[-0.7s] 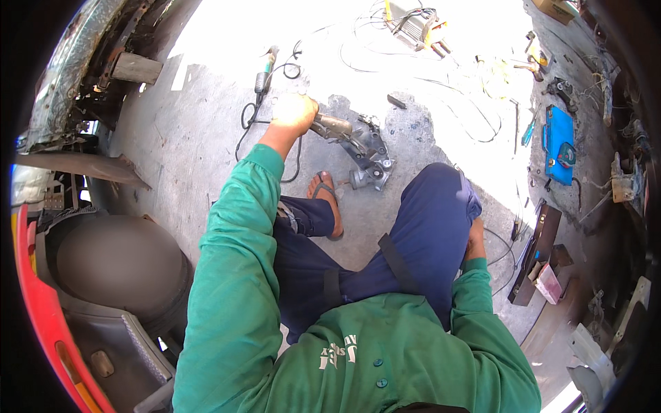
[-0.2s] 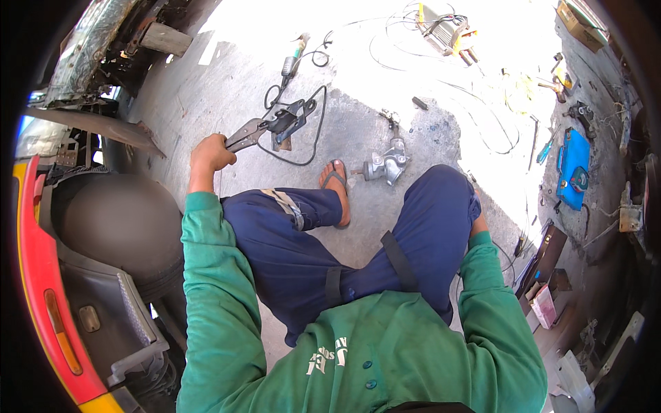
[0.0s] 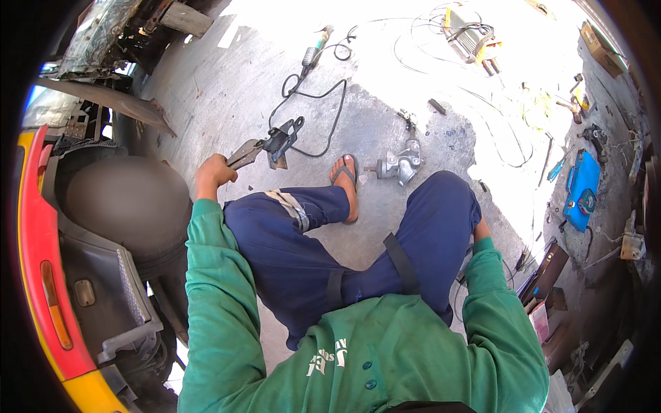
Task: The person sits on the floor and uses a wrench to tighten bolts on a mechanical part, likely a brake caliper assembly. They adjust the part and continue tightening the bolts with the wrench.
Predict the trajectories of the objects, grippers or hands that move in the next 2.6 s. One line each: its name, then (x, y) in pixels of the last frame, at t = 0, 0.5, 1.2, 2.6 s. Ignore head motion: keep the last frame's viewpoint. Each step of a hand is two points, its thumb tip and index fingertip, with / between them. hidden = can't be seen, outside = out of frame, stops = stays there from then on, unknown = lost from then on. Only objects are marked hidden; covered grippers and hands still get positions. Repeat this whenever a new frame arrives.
locking pliers: (244, 155) (307, 131) (443, 216) (407, 214)
metal mounting bracket: (281, 141) (365, 91) (479, 203) (448, 206)
left hand: (232, 178)/(228, 170) (299, 161)/(301, 150) (421, 221)/(418, 218) (367, 158)/(364, 150)
right hand: (461, 207)/(464, 201) (457, 147)/(461, 137) (320, 196)/(320, 194) (377, 255)/(382, 251)

